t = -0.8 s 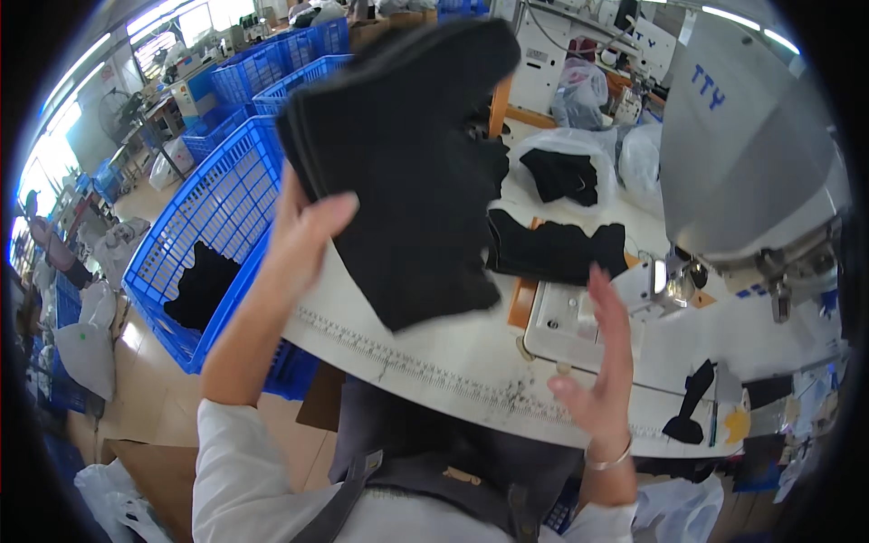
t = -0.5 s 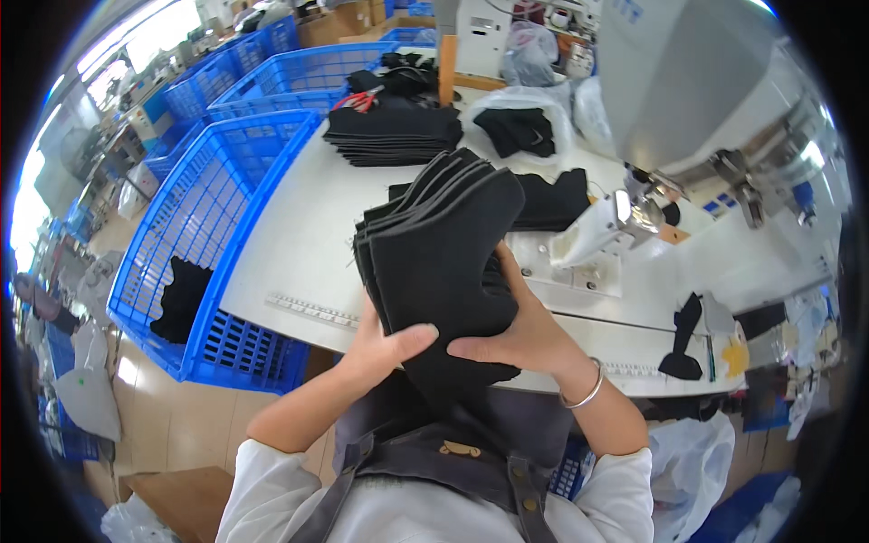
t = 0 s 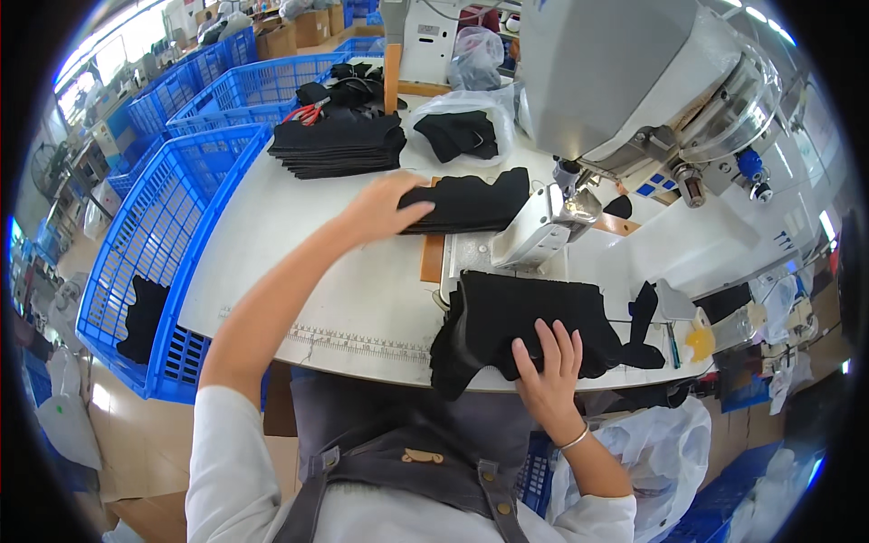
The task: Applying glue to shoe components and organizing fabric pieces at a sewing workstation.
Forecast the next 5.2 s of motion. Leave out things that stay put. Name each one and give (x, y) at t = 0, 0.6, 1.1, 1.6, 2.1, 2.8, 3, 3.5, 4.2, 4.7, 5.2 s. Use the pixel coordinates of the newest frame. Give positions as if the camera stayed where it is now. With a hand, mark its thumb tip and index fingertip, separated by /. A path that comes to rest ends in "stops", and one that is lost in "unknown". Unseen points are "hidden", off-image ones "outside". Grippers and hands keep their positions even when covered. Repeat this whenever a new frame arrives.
stack of black fabric pieces: (523, 323) (503, 311) (523, 309) (523, 309) (523, 309) (514, 344) (533, 347) (514, 344) stops
stack of black fabric pieces: (462, 204) (443, 210) (401, 199) (289, 211) (505, 278) (515, 282) (540, 287) (519, 296) stops
left hand: (424, 212)/(422, 185) (456, 202)/(423, 183) (365, 209)/(375, 195) (291, 256)/(274, 219) (498, 409)/(510, 384) (437, 275)/(414, 212) (461, 278)/(430, 212) (346, 304)/(337, 262) (358, 287)/(350, 251) (337, 289)/(332, 261) (333, 175)/(360, 103)
right hand: (522, 364)/(505, 342) (497, 357)/(491, 327) (499, 381)/(537, 294) (454, 368)/(459, 297) (601, 295)/(580, 271) (575, 281)/(577, 255) (602, 286)/(606, 252) (588, 361)/(583, 329) (598, 335)/(600, 309) (598, 310)/(602, 279) (589, 311)/(600, 288)

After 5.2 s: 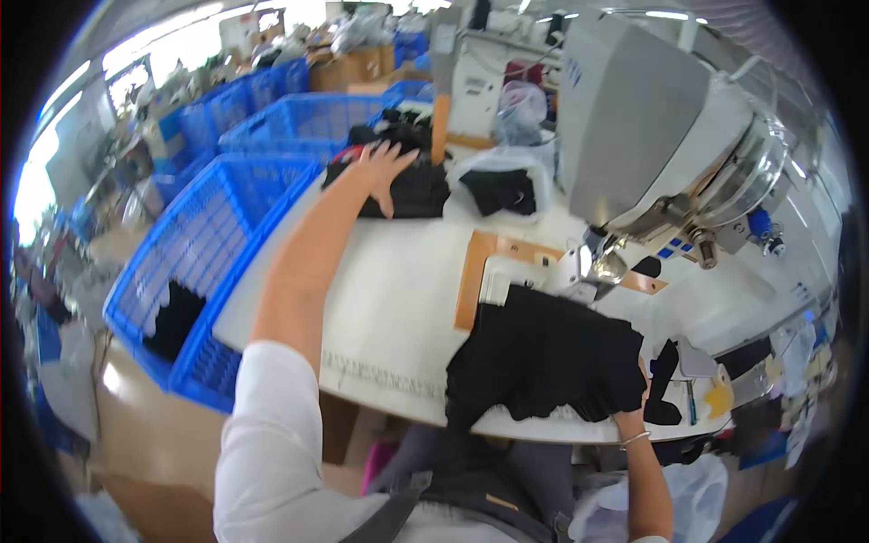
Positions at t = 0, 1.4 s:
stack of black fabric pieces: (396, 183) (563, 354)
left hand: (382, 217)/(413, 151) (450, 327)/(387, 245)
right hand: (613, 371)/(625, 348) (630, 365)/(625, 333)

